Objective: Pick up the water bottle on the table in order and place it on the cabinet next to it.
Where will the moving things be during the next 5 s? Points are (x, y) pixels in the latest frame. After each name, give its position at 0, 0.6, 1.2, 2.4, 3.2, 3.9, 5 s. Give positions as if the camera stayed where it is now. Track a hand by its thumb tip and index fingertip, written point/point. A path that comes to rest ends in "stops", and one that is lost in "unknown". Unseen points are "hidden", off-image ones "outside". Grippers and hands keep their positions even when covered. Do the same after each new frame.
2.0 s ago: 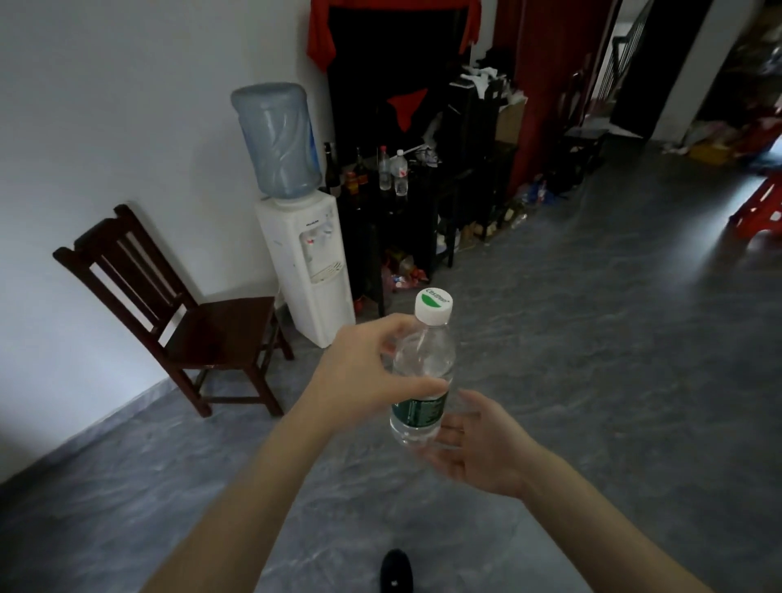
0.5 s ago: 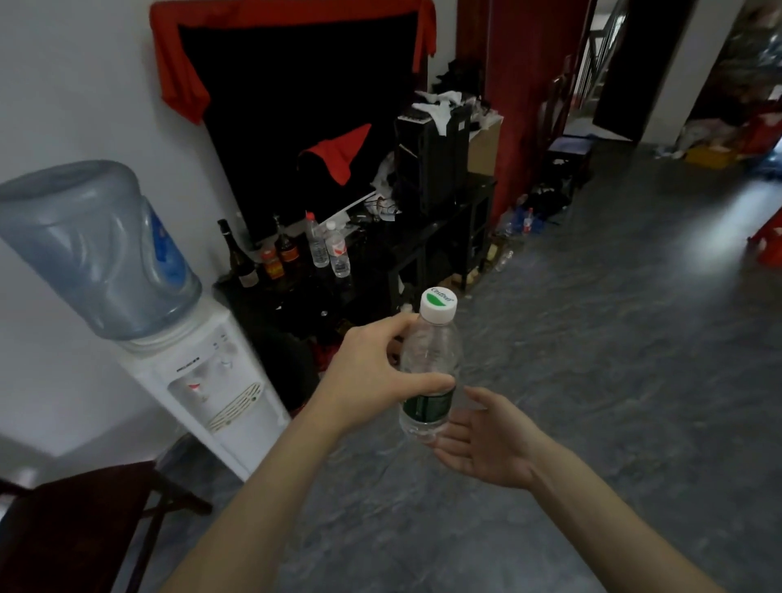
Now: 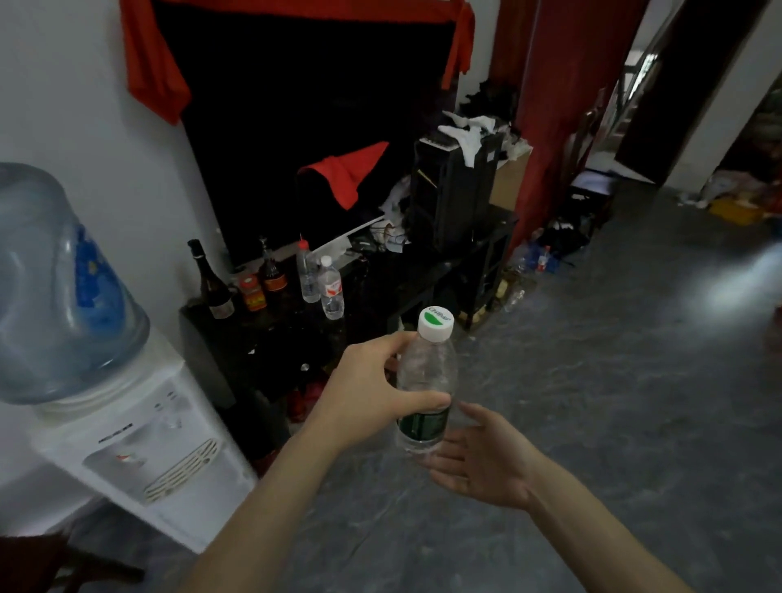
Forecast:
water bottle with green label: (426, 381) (354, 281) (351, 264) (349, 277) (338, 269) hidden hidden
left hand: (451, 398)/(437, 343) (372, 306)/(361, 278) (367, 282)/(350, 276) (362, 295)/(345, 286) (198, 295)/(171, 272) outside unknown
right hand: (456, 406)/(419, 439) (382, 323)/(367, 351) (371, 301)/(360, 318) (369, 299)/(359, 316) (238, 243)/(233, 240) outside unknown

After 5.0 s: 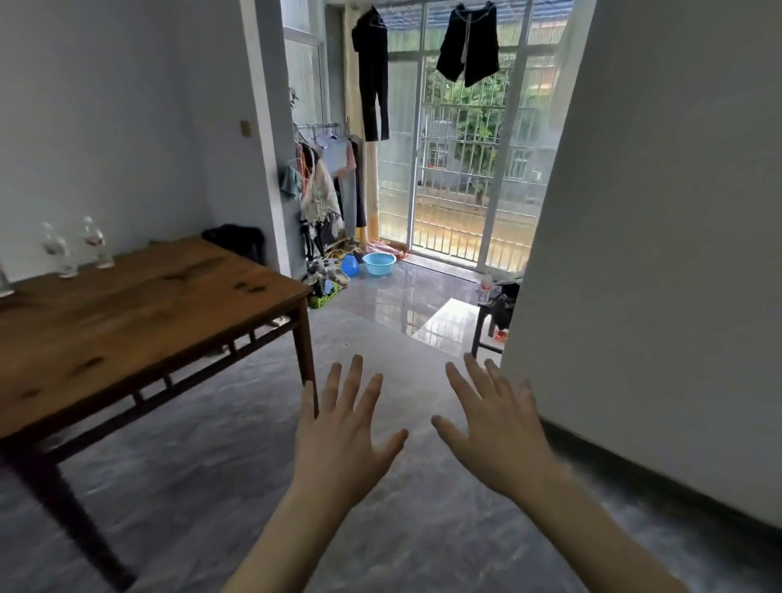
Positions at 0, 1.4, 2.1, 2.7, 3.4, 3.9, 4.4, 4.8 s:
left hand: (408, 426)/(380, 358) (347, 267)/(330, 252) (331, 216)/(319, 206) (342, 201)/(330, 194) (293, 189)/(279, 184) (262, 198)/(247, 198) (230, 199)/(214, 201) (202, 208)/(185, 210)
right hand: (432, 409)/(449, 354) (366, 259)/(371, 245) (351, 215)/(358, 207) (355, 196)/(356, 189) (301, 182)/(299, 177) (262, 191)/(258, 189) (227, 194)/(219, 193) (199, 202)/(190, 203)

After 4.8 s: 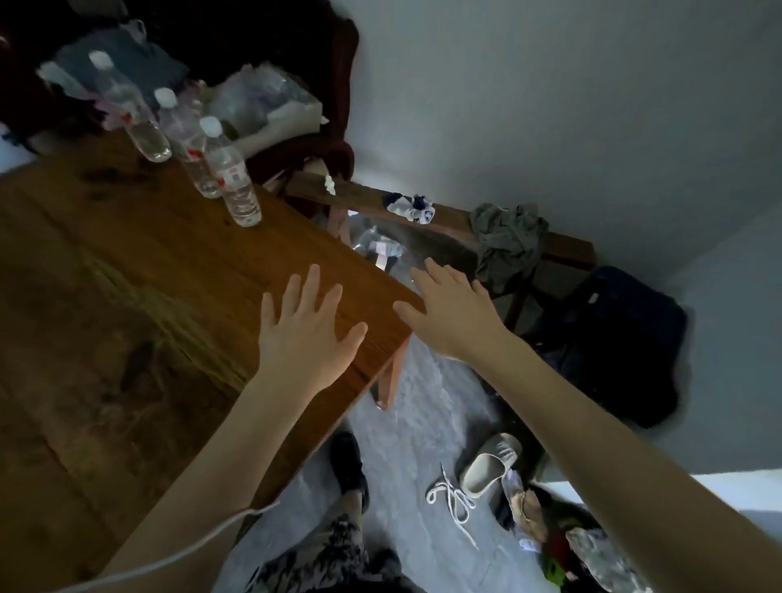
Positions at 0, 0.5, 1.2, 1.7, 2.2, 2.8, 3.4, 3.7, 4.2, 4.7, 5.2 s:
water bottle with red-and-white label: (231, 174) (231, 174) (231, 174) (238, 174) (245, 150) (315, 161) (402, 183) (431, 237) outside hidden hidden
left hand: (367, 319)/(341, 276) (283, 224)/(258, 205) (256, 200)/(221, 190) (252, 167)/(215, 144) (258, 141)/(229, 118) (333, 153)/(308, 125) (416, 177)/(400, 142) (449, 241)/(443, 198) outside unknown
right hand: (395, 298)/(410, 264) (301, 223)/(313, 202) (282, 221)/(287, 206) (284, 225)/(287, 210) (294, 209)/(295, 209) (345, 196)/(327, 221) (451, 228)/(418, 247) (472, 292)/(432, 306) (752, 515)/(657, 481) outside unknown

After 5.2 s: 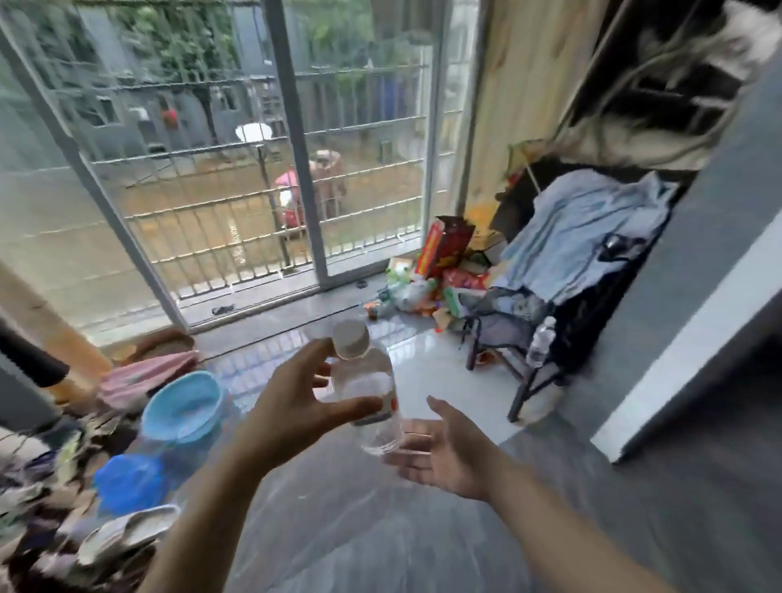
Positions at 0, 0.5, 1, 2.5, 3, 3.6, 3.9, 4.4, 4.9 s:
water bottle with red-and-white label: (365, 389) (685, 474) outside outside hidden hidden hidden hidden hidden
left hand: (381, 405)/(362, 347) (732, 513)/(696, 427) outside outside unknown
right hand: (423, 400)/(394, 432) (710, 522)/(627, 522) outside outside unknown

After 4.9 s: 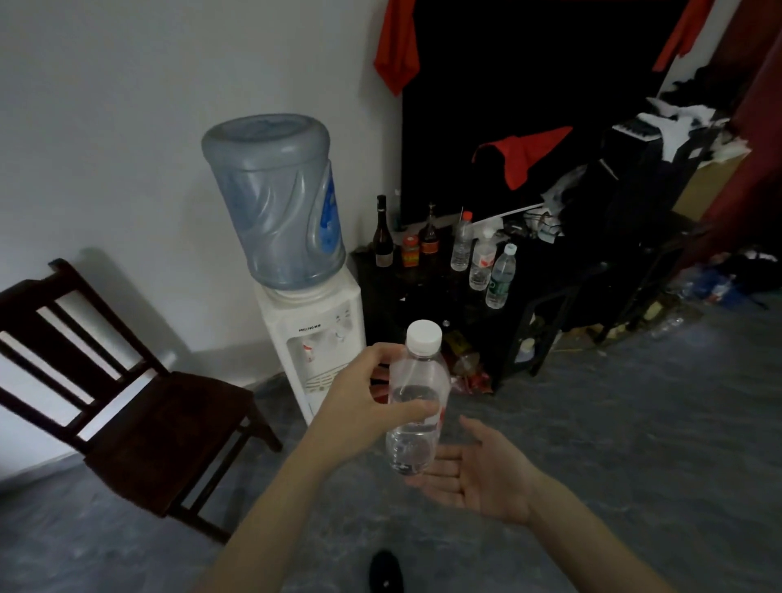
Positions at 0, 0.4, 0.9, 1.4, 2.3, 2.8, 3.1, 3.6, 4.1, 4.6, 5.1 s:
water bottle with red-and-white label: (417, 400) (429, 285) (427, 243) (433, 236) (424, 257) (427, 256) (426, 258) (426, 258) (426, 258) hidden hidden
left hand: (431, 408)/(414, 357) (443, 279)/(429, 250) (437, 236)/(425, 214) (443, 230)/(431, 215) (431, 250)/(420, 240) (435, 253)/(424, 242) (430, 231)/(415, 218) (412, 209)/(397, 180) (383, 254)/(349, 222) (214, 524)/(60, 537) unknown
right hand: (457, 417)/(412, 463) (456, 309)/(426, 339) (449, 264)/(429, 286) (446, 254)/(432, 270) (440, 263)/(426, 269) (445, 252)/(432, 258) (444, 225)/(442, 240) (430, 194)/(428, 190) (393, 244)/(383, 228) (232, 472)/(181, 436) unknown

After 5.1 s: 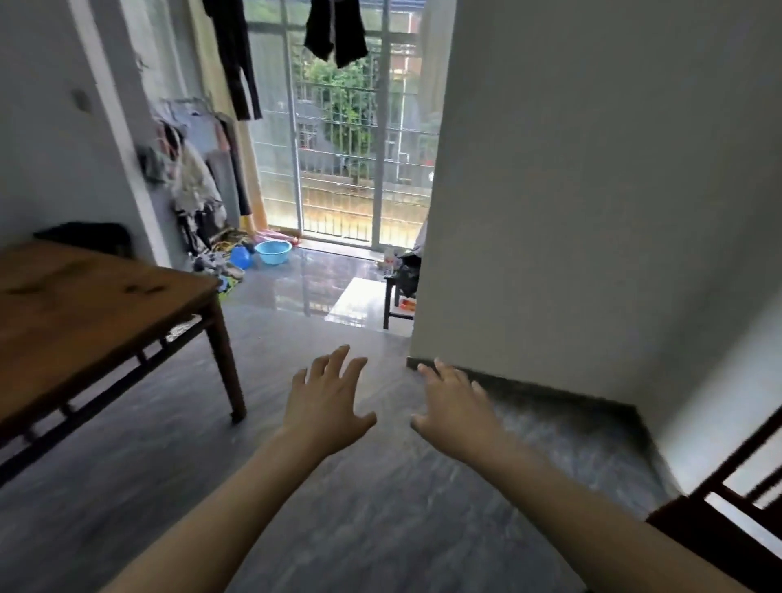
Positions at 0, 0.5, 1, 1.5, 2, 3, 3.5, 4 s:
left hand: (379, 408)/(364, 349) (138, 468)/(76, 414) outside outside outside outside outside outside
right hand: (406, 412)/(421, 359) (164, 454)/(159, 399) outside outside outside outside outside outside

